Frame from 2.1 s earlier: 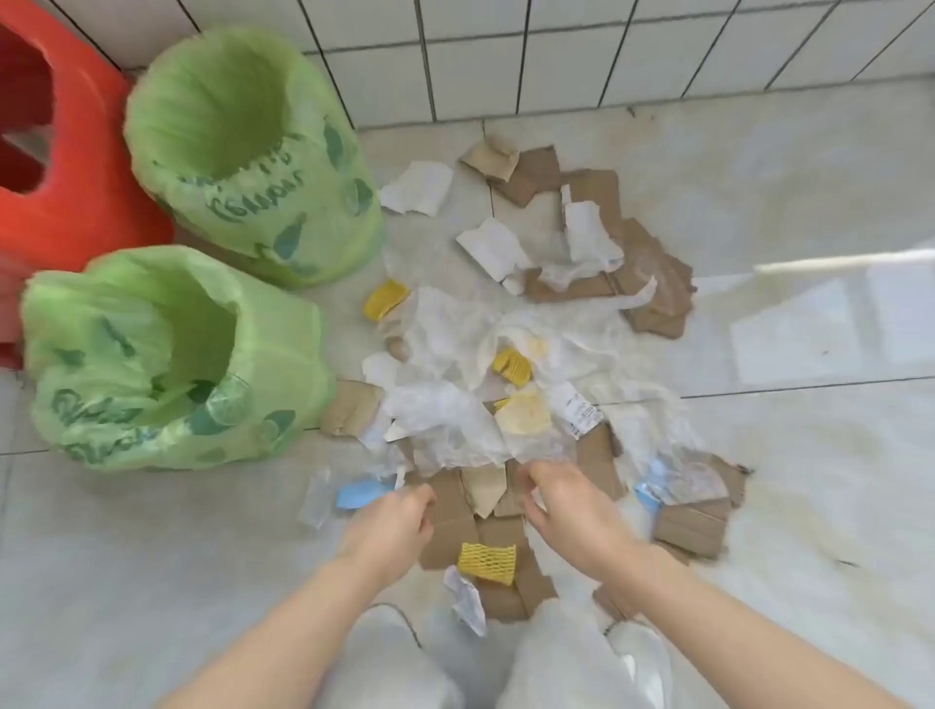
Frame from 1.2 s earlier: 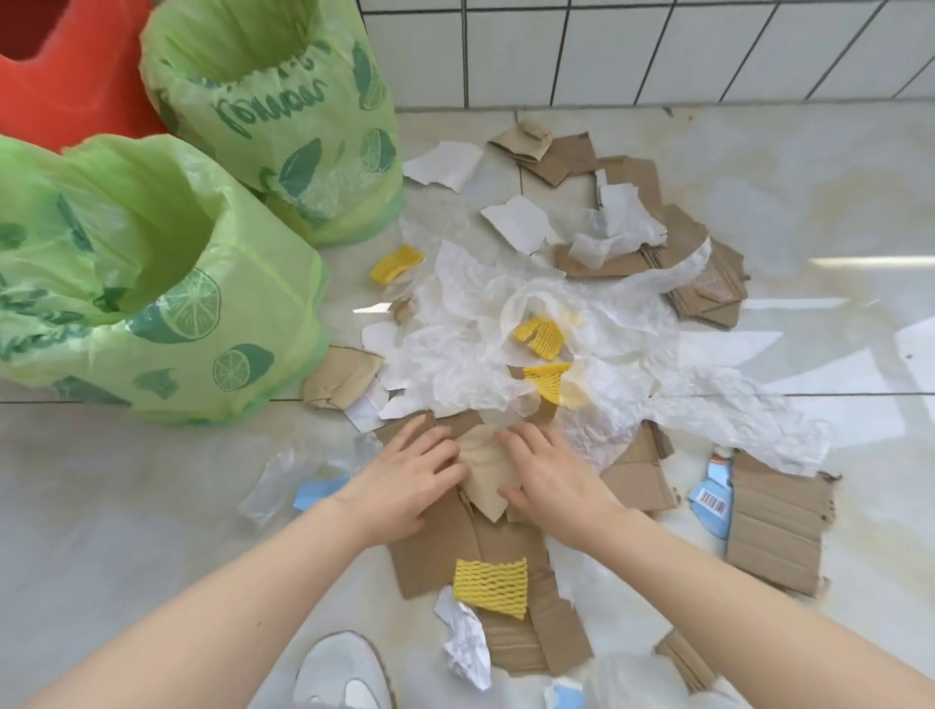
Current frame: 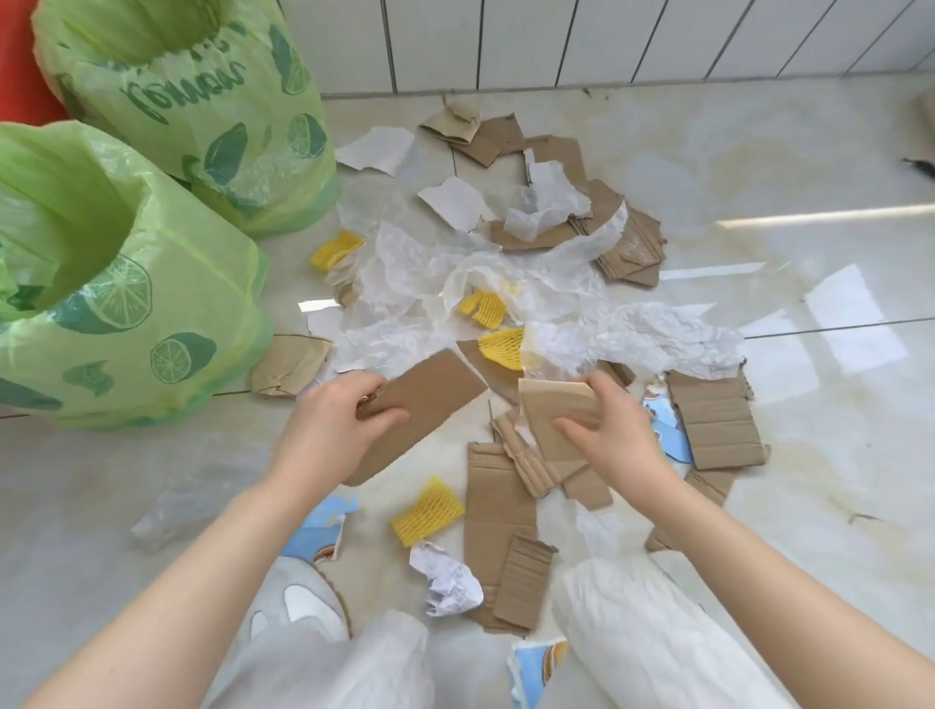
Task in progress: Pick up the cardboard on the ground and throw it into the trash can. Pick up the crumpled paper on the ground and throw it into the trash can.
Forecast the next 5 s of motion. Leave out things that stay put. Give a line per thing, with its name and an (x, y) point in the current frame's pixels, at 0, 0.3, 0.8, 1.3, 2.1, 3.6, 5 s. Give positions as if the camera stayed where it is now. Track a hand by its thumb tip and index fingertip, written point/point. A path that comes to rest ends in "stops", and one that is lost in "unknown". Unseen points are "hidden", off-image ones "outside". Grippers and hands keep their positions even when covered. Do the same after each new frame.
creased cardboard panel: (413, 409) (482, 459) (503, 512) (514, 506) (448, 454) outside hidden
light tan cardboard scrap: (557, 420) (603, 472) (566, 484) (572, 482) (578, 446) outside hidden
long cardboard piece: (497, 519) (497, 519) (497, 519) (482, 532) (455, 554) hidden hidden
brown cardboard flap: (597, 422) (597, 422) (597, 422) (597, 422) (581, 491) outside hidden
left hand: (401, 411)/(374, 417) (479, 432)/(477, 431) (498, 513)/(471, 480) (516, 510)/(493, 478) (445, 440)/(425, 407) outside (361, 449)/(375, 437)
right hand: (557, 416)/(568, 400) (605, 472)/(612, 454) (573, 478)/(574, 439) (577, 474)/(588, 463) (576, 433)/(576, 403) (19, 51)/(37, 14) (436, 439)/(426, 441)

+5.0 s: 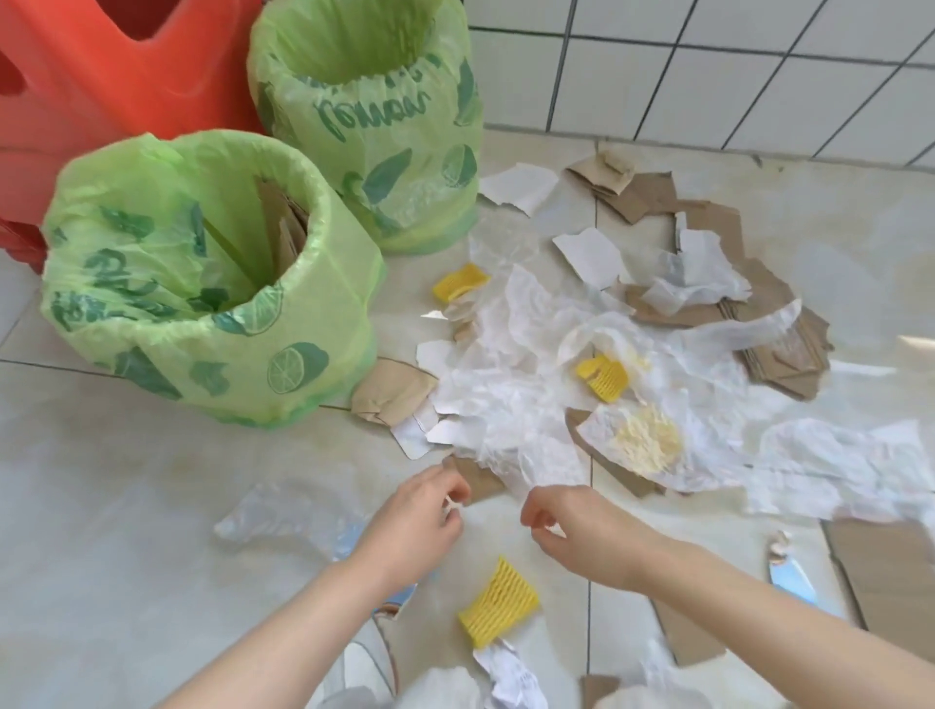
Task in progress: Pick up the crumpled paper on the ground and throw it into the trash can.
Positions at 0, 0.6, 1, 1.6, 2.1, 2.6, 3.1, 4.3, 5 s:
crumpled brown paper: (392, 392) (392, 392) (392, 392) (414, 412) (407, 462) (424, 491) (432, 491) (492, 481) (395, 586)
torn white paper pieces: (456, 428) (507, 406) (512, 473) (458, 484) (545, 536) (546, 539) (558, 544) (510, 586) (548, 522)
translucent white plastic sheet: (519, 424) (588, 286) (594, 277) stops
left hand: (451, 509)/(468, 498) (500, 458)/(519, 412) (498, 512)/(512, 467) (392, 419)/(418, 372) (388, 441)/(399, 434) (422, 475)/(431, 451) (425, 471)/(434, 457) (484, 469)/(472, 460) (398, 586)/(397, 577)
right hand: (536, 524)/(521, 519) (561, 404)/(542, 341) (549, 457)/(547, 413) (474, 495)/(456, 438) (563, 496)/(481, 457) (552, 456)/(494, 430) (563, 477)/(524, 444) (542, 569)/(542, 530) (567, 520)/(579, 511)

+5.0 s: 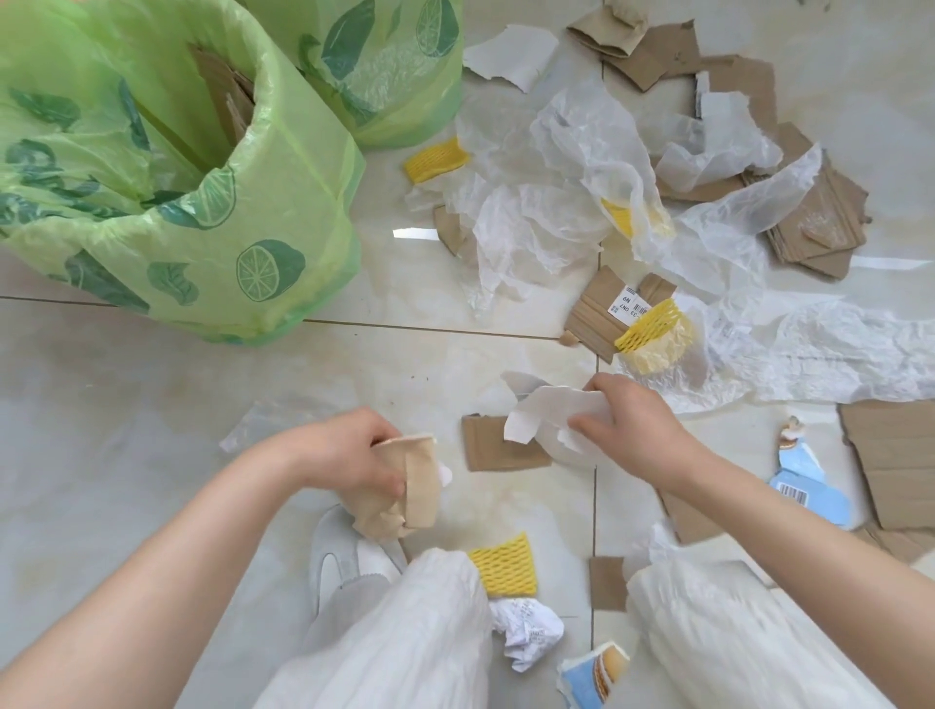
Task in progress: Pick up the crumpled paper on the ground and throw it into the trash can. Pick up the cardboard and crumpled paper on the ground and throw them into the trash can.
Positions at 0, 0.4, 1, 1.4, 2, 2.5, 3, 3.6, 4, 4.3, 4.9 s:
crumpled brown paper: (402, 487) (449, 468) (439, 453) (418, 424) (208, 124) hidden hidden hidden hidden hidden hidden
torn white paper pieces: (552, 418) (522, 461) (502, 458) (513, 437) (377, 106) (63, 96) (63, 96) hidden hidden hidden hidden
small brown cardboard piece: (497, 444) (497, 444) (497, 409) (505, 392) hidden hidden hidden hidden hidden hidden hidden
torn blue carton scrap: hidden hidden hidden (443, 400) (216, 8) (155, 134) (155, 134) hidden hidden hidden hidden
narrow cardboard rectangle: (690, 517) (690, 517) (690, 517) (690, 517) (690, 517) (690, 517) (690, 517) (690, 517) (827, 529) (812, 530) (787, 530)
small cardboard square: (608, 582) (608, 582) (608, 582) (608, 582) (608, 582) (608, 582) (608, 582) (608, 582) (639, 594) (650, 563) (565, 470)
left hand: (404, 485)/(402, 477) (456, 466)/(449, 459) (431, 448)/(431, 418) (416, 430)/(403, 411) (243, 126)/(213, 67) (76, 75)/(54, 57) (383, 283)/(396, 251) (601, 509)/(608, 490) (615, 598)/(615, 594) (616, 606)/(642, 606) (553, 507)/(588, 498)
right hand: (572, 416)/(584, 407) (549, 459)/(555, 446) (545, 450)/(526, 407) (542, 428)/(533, 403) (429, 130)/(430, 107) (162, 18)/(208, 54) (508, 263)/(494, 253) (692, 537)/(687, 512) (707, 539)/(693, 518) (685, 480)/(678, 463) (685, 523)/(703, 471)

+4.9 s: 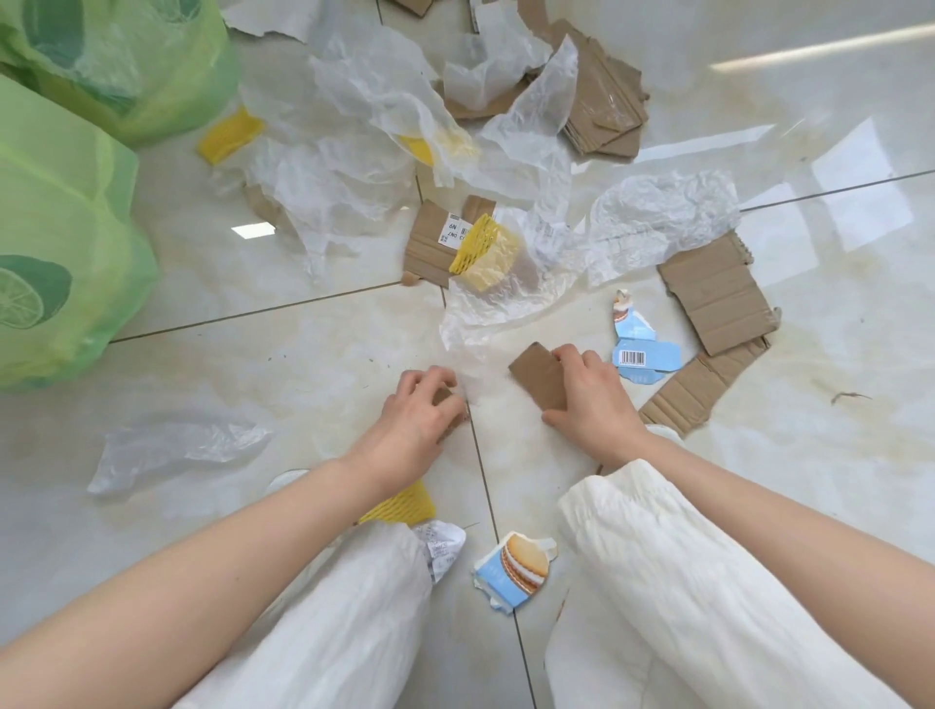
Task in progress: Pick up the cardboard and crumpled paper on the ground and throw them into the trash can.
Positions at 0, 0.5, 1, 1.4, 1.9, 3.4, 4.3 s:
narrow cardboard rectangle: (541, 376) (511, 477) (499, 520) (547, 370) (540, 424) (578, 394) (613, 378)
small cardboard square: (447, 401) (463, 489) (446, 423) (433, 375) (446, 357) hidden (534, 304)
crumpled white paper ball: (443, 547) (443, 547) (431, 460) (422, 396) (437, 405) (538, 346) (565, 308)
blue carton scrap with cookie picture: (514, 570) (514, 570) (508, 574) (533, 414) (533, 396) (581, 378) (622, 359)
yellow foam net: (402, 507) (402, 507) (402, 507) (417, 427) (438, 423) (556, 425) (554, 412)
left hand: (431, 435)/(458, 417) (448, 504)/(457, 490) (430, 516)/(469, 496) (423, 404)/(422, 382) (465, 390)/(458, 365) (552, 321)/(562, 332) (591, 283)/(589, 289)
right hand: (550, 411)/(556, 361) (527, 486)/(521, 470) (542, 585)/(508, 499) (549, 403)/(566, 356) (549, 423)/(550, 405) (589, 403)/(594, 394) (621, 385)/(633, 383)

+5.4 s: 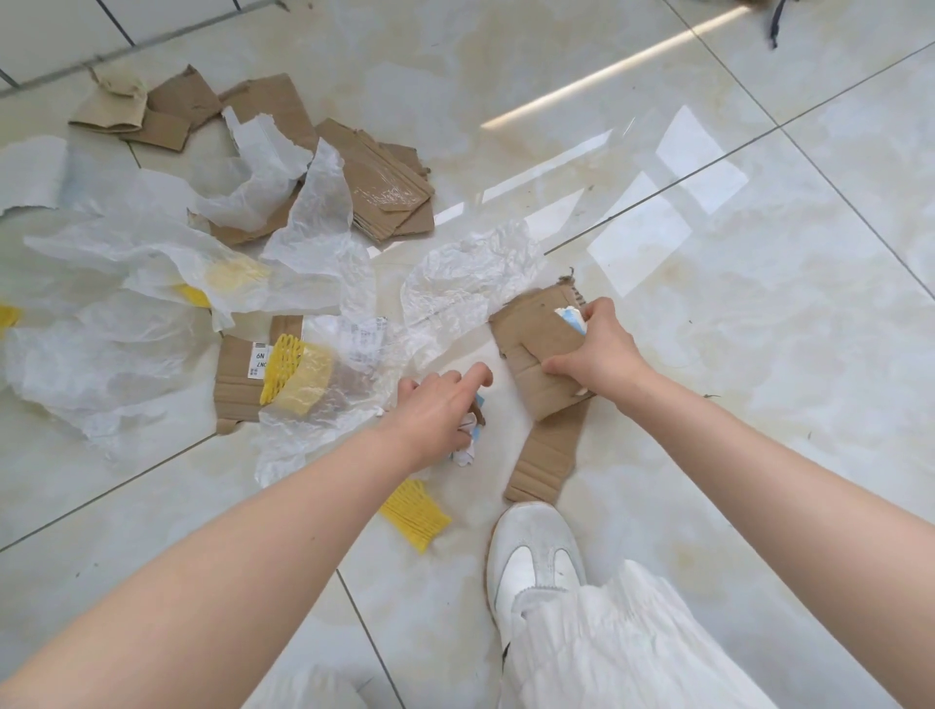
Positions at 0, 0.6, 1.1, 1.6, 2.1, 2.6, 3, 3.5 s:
narrow cardboard rectangle: (552, 348) (550, 421) (508, 401) (629, 384) (591, 384) (435, 348) (130, 343) outside
crumpled white paper ball: (466, 436) (425, 452) (443, 455) (507, 431) (509, 426) (308, 380) outside outside
blue carton scrap with cookie picture: (571, 317) (574, 392) (483, 413) (603, 395) (566, 393) (402, 346) (81, 355) outside
blue carton scrap with barcode: (476, 406) (443, 421) (454, 458) (490, 438) (526, 418) (334, 361) outside outside
wide torn cardboard piece: (535, 344) (538, 411) (486, 398) (614, 392) (578, 392) (415, 345) (92, 351) outside
ribbed cardboard strip: (548, 456) (548, 456) (465, 488) (529, 398) (510, 389) (300, 352) outside hidden
left hand: (459, 428)/(483, 383) (446, 435)/(435, 425) (457, 433)/(452, 436) (520, 398)/(508, 400) (522, 402)/(513, 399) (310, 342)/(289, 319) outside unknown
right hand: (544, 362)/(579, 321) (530, 432)/(587, 405) (483, 417)/(516, 400) (604, 394)/(633, 378) (572, 394)/(598, 375) (439, 334)/(439, 315) (107, 335)/(126, 263) outside

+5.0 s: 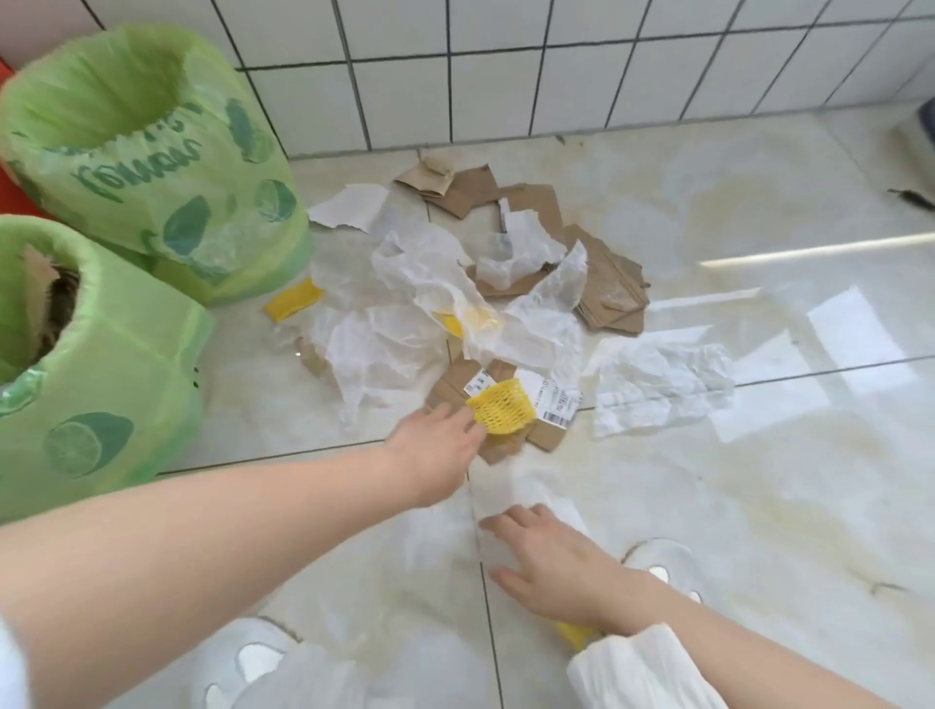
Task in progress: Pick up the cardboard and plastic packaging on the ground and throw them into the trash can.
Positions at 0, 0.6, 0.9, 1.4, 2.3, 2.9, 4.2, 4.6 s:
yellow foam net: (501, 406) (501, 429) (513, 461) (513, 489) (504, 544) (515, 547) stops
cardboard with small barcode label: (460, 390) (434, 449) (426, 480) (427, 488) (424, 492) (412, 478) (336, 371) (362, 407)
cardboard with shipping label: (541, 411) (517, 398) (530, 420) (501, 450) (511, 517) (498, 495) (436, 311) (455, 414)
clear plastic wrapper: (526, 504) (447, 561) stops
left hand: (458, 454)/(474, 427) (423, 535)/(457, 454) (407, 494)/(421, 436) (415, 493)/(417, 439) (418, 504)/(411, 451) (410, 483)/(398, 461) (335, 359)/(341, 359) (366, 396)/(368, 398)
right hand: (493, 565)/(483, 525) (540, 473)/(523, 424) (540, 477)/(545, 469) (528, 466)/(517, 403) (511, 507)/(517, 469) (499, 480)/(480, 451) (444, 293)/(457, 305) (452, 392)/(462, 400)

